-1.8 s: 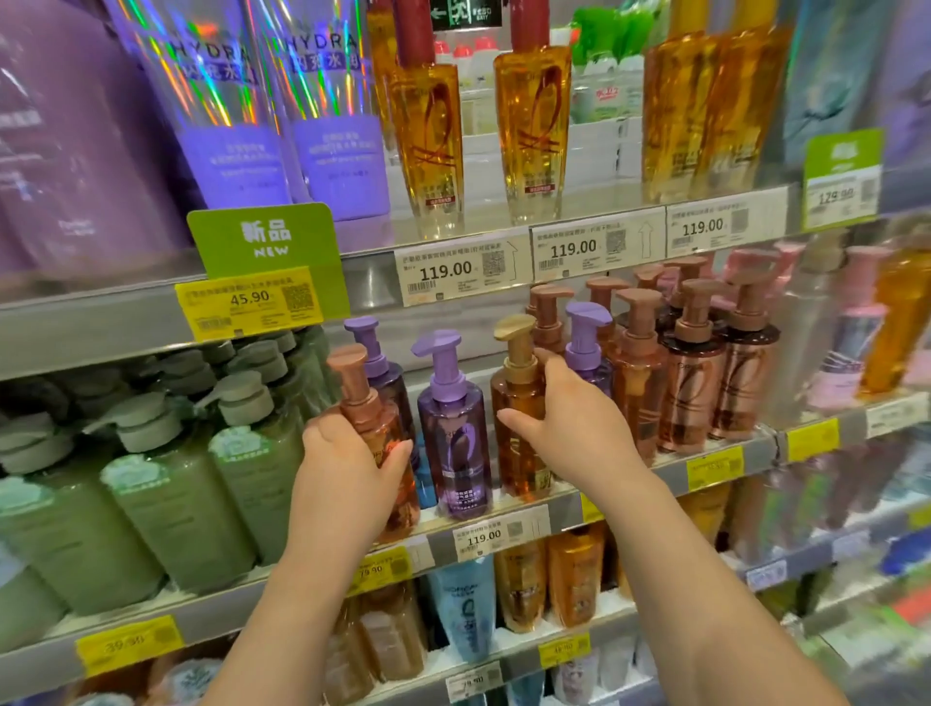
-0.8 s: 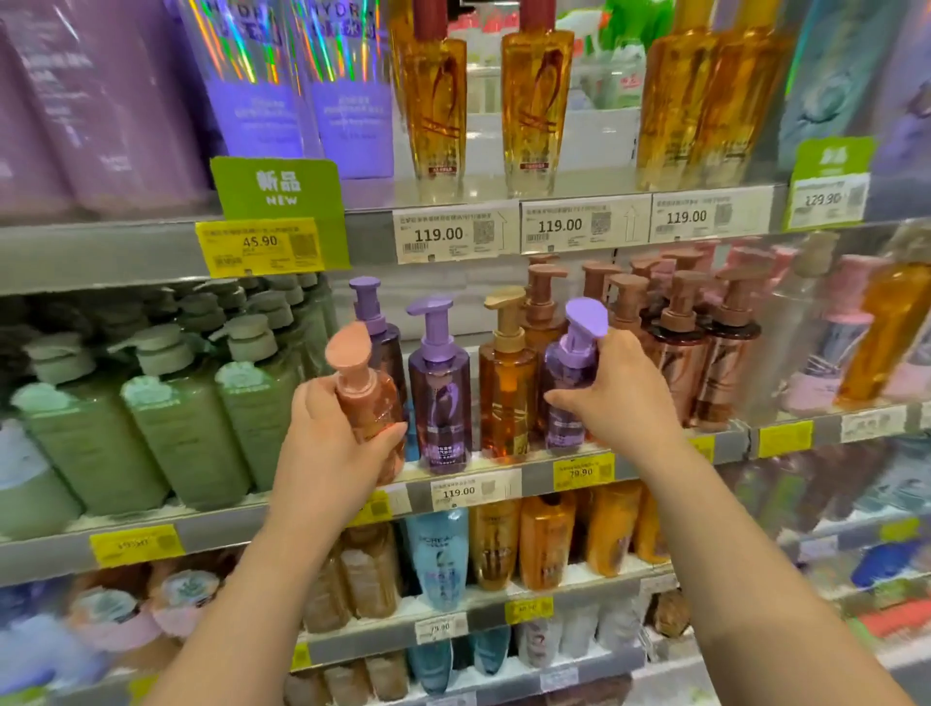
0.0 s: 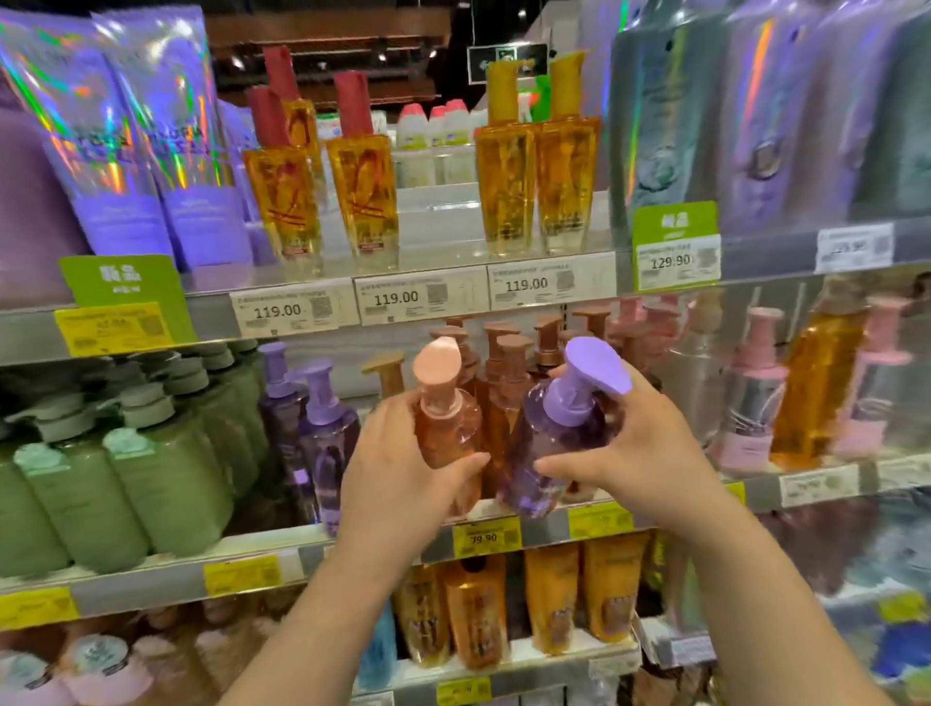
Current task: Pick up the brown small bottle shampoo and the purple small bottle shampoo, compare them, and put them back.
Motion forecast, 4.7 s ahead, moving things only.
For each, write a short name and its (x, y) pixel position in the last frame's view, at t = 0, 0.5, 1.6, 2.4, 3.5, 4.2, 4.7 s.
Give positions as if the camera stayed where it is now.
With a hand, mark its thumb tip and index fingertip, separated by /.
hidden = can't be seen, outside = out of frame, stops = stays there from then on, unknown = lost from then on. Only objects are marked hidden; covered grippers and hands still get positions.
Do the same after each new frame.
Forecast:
small peach-brown pump bottle: (447, 429) (466, 425) (458, 431) stops
small dark purple pump bottle: (557, 429) (578, 431) (298, 470) (269, 453) (256, 455) (268, 460) (268, 460)
left hand: (487, 457)/(433, 393) (504, 430)/(443, 377) (234, 452)/(238, 439) (278, 496)/(229, 422) (249, 499)/(208, 425) (375, 438)/(363, 404) (491, 361)/(485, 334)
right hand: (534, 469)/(556, 376) (571, 464)/(574, 374) (263, 496)/(274, 393) (220, 458)/(257, 405) (327, 473)/(334, 450) (467, 439)/(459, 425) (591, 401)/(590, 394)

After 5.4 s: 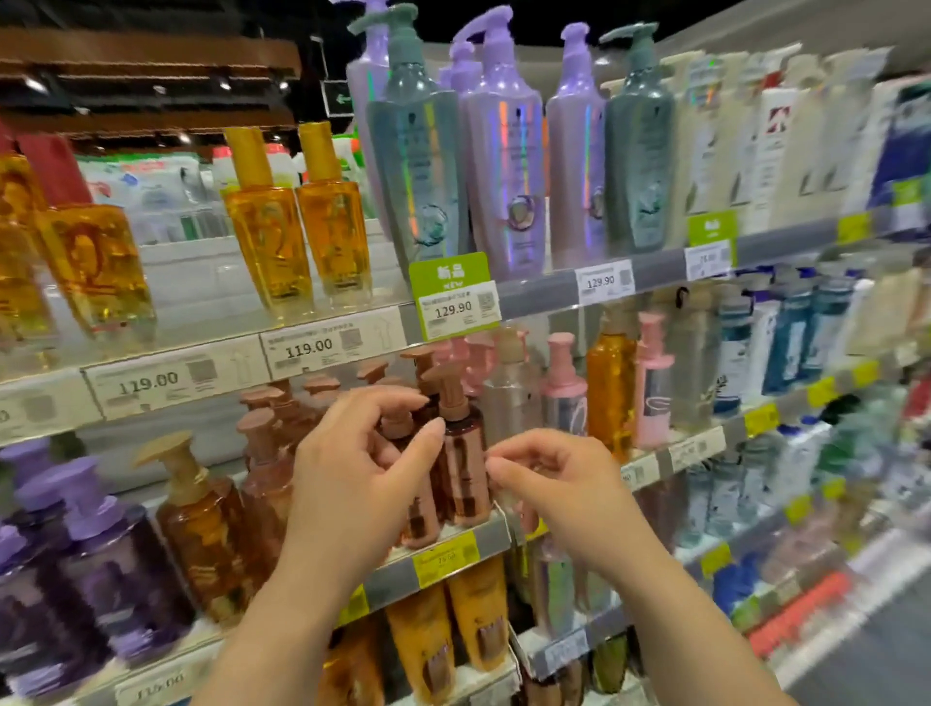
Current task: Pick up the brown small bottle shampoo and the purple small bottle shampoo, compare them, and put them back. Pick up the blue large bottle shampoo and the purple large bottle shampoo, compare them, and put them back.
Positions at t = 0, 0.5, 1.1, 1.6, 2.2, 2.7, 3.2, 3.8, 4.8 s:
large teal-blue pump bottle: (417, 160) (417, 160) (417, 160) (426, 167) (454, 147) (492, 5) (451, 50) (445, 73) (656, 76)
large lilac pump bottle: (576, 157) (576, 157) (576, 157) (576, 157) (587, 163) (648, 71) (504, 21) (433, 161) (434, 169)
left hand: (440, 422)/(432, 405) (509, 259)/(498, 232) (453, 75)/outside (458, 92)/outside (494, 118)/outside outside outside outside (712, 9)/outside
right hand: (490, 461)/(484, 459) (643, 358)/(641, 356) (634, 78)/(663, 24) (608, 49)/(624, 12) (557, 110)/(586, 109) (637, 11)/outside outside (367, 101)/(436, 96) (685, 16)/outside

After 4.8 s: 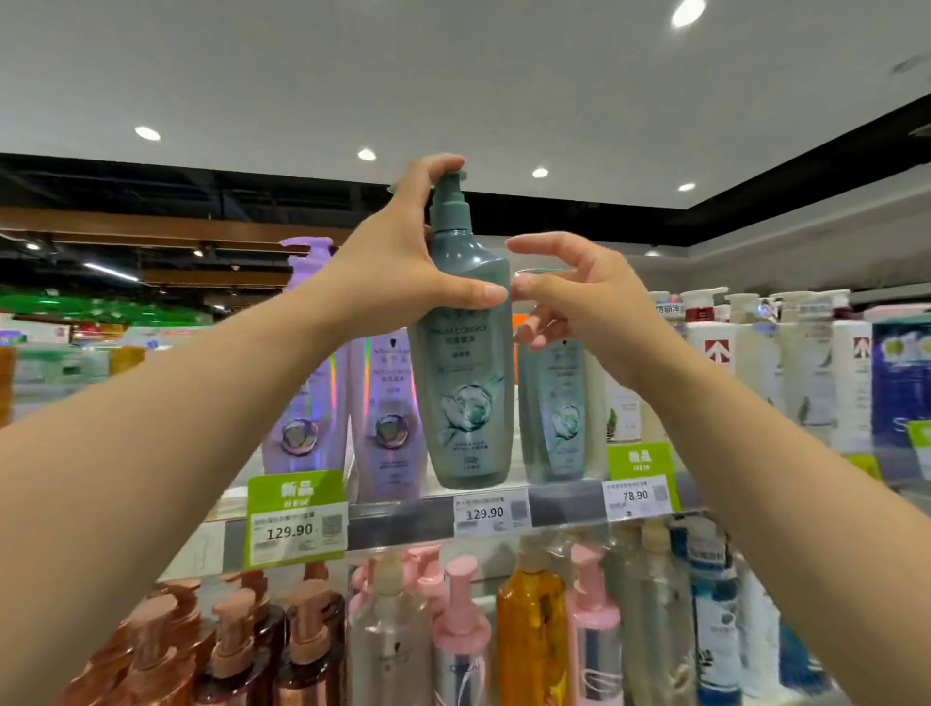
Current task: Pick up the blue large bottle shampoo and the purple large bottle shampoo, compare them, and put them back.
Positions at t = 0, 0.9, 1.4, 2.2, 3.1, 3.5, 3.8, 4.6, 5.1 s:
large teal-blue pump bottle: (461, 342) (473, 377) (458, 379) (464, 388) stops
transparent pump bottle: (390, 640) (390, 640) (390, 640) (394, 641) (398, 699) outside outside outside outside
pink pump bottle: (595, 633) (595, 633) (595, 633) (594, 648) (594, 666) (458, 675) (396, 672) (389, 659) (389, 687)
left hand: (507, 292)/(471, 157) (512, 342)/(490, 256) (487, 337)/(482, 276) (440, 632)/(415, 615) outside/(389, 632) outside/(316, 637) outside/(253, 664) outside outside/(533, 689)
right hand: (516, 286)/(506, 249) (575, 447)/(565, 429) (628, 517)/(618, 508) (575, 613)/(596, 601) (562, 661)/(568, 613) (442, 691)/(450, 613) (370, 696)/(392, 629) (364, 666)/(403, 636) (609, 653)/(602, 657)

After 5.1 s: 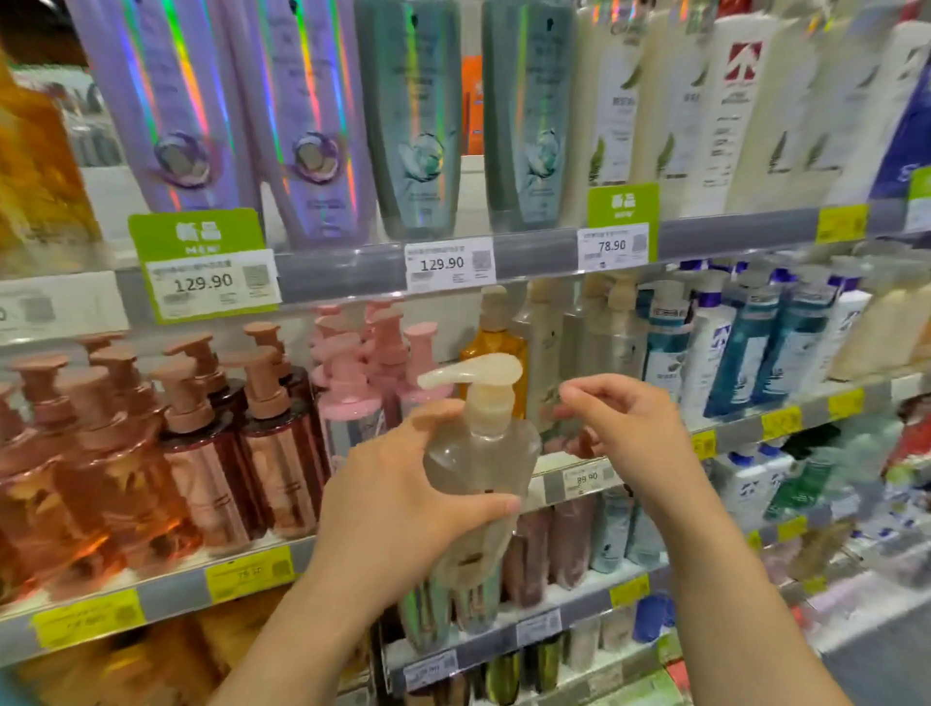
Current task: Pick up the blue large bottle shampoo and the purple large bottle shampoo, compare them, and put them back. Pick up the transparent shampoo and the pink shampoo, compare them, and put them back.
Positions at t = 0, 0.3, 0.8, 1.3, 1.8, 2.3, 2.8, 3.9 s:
transparent pump bottle: (480, 469) (609, 384) (576, 370) (571, 378) (566, 375) stops
left hand: (530, 518)/(489, 408) (660, 416)/(600, 330) (610, 371)/(550, 328) (606, 369)/(538, 334) (593, 368)/(532, 338) (589, 364)/(547, 327) (713, 385)/(699, 375) (700, 327)/(680, 318)
right hand: (565, 387)/(559, 390) (677, 353)/(669, 363) (728, 358)/(720, 369) (712, 372)/(704, 378) (703, 369)/(697, 375) (720, 360)/(714, 359) (740, 386)/(738, 371) (706, 327)/(700, 297)

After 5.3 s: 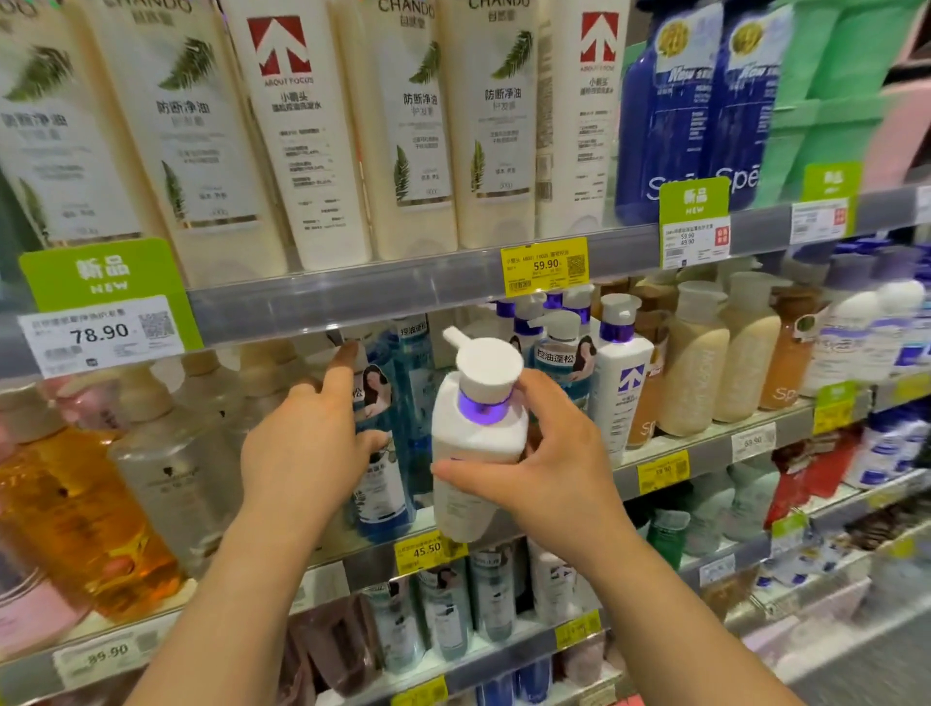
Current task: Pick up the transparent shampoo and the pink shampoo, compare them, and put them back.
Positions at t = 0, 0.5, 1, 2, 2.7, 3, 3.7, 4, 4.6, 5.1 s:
white pump bottle with purple collar: (477, 437) (652, 419) (740, 382) (666, 369) (595, 401) (574, 397) (561, 394) (558, 395) (557, 398) (569, 398)
clear blue bottle with white pump: (560, 376) (560, 376) (569, 394) (566, 388) (445, 425) (440, 430) (438, 422) (447, 421) (434, 399) (434, 399)
left hand: (385, 426)/(340, 355) (454, 432)/(389, 372) (611, 376)/(536, 331) (613, 363)/(543, 313) (487, 410)/(415, 372) (478, 403)/(392, 361) (460, 389)/(390, 364) (465, 385)/(404, 357) (473, 387)/(429, 351) (576, 390)/(544, 354)
right hand: (438, 472)/(475, 376) (631, 426)/(631, 336) (725, 390)/(706, 315) (654, 396)/(626, 306) (583, 437)/(571, 355) (548, 411)/(562, 338) (538, 388)/(553, 317) (541, 380)/(559, 314) (548, 384)/(557, 319) (562, 383)/(563, 311)

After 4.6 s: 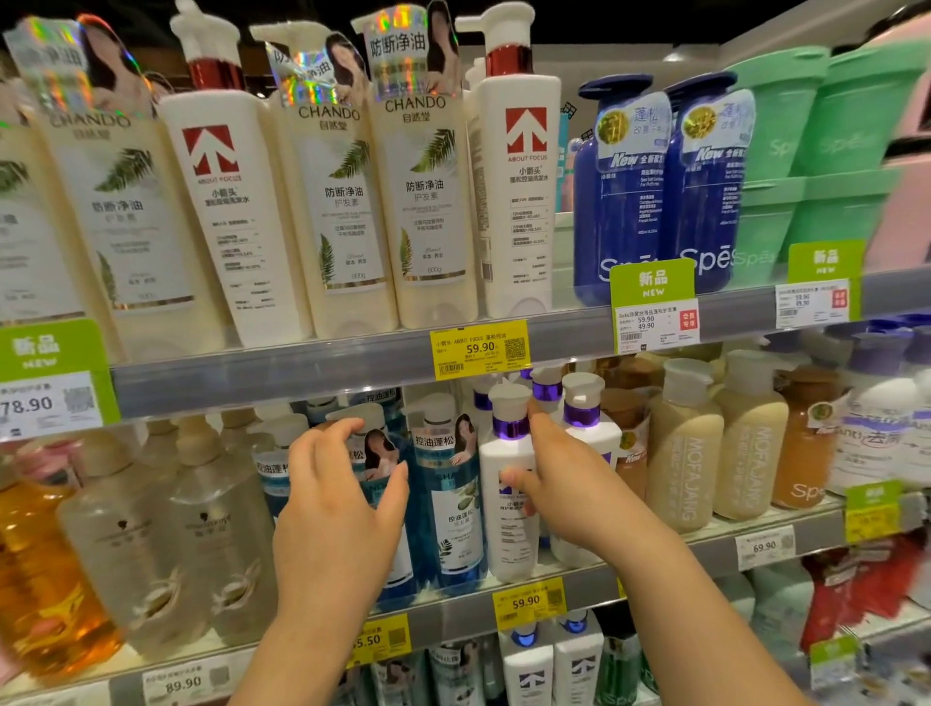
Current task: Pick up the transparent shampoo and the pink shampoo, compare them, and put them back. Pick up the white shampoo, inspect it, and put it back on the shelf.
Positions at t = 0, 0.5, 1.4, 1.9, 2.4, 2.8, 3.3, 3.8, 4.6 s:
white pump bottle with purple collar: (509, 485) (518, 487) (511, 452) stops
white pump bottle with red collar and arrow: (236, 201) (236, 201) (236, 201) (236, 201) (236, 201) (226, 208) (234, 214) (228, 181) outside
cream Chando pump bottle: (422, 182) (422, 182) (422, 182) (422, 182) (422, 182) (419, 193) (413, 169) (408, 120) (184, 144)
left hand: (407, 470)/(363, 429) (510, 485)/(478, 442) (454, 266)/(420, 236) (260, 137)/(175, 45) (260, 148)/(212, 116) (251, 115)/(171, 64) (267, 98)/(171, 43) (319, 170)/(273, 94) outside
right hand: (501, 468)/(519, 396) (514, 469)/(522, 389) (535, 290)/(514, 267) (311, 160)/(292, 58) (380, 63)/outside (349, 96)/outside (343, 102)/outside (331, 23)/outside (45, 20)/outside

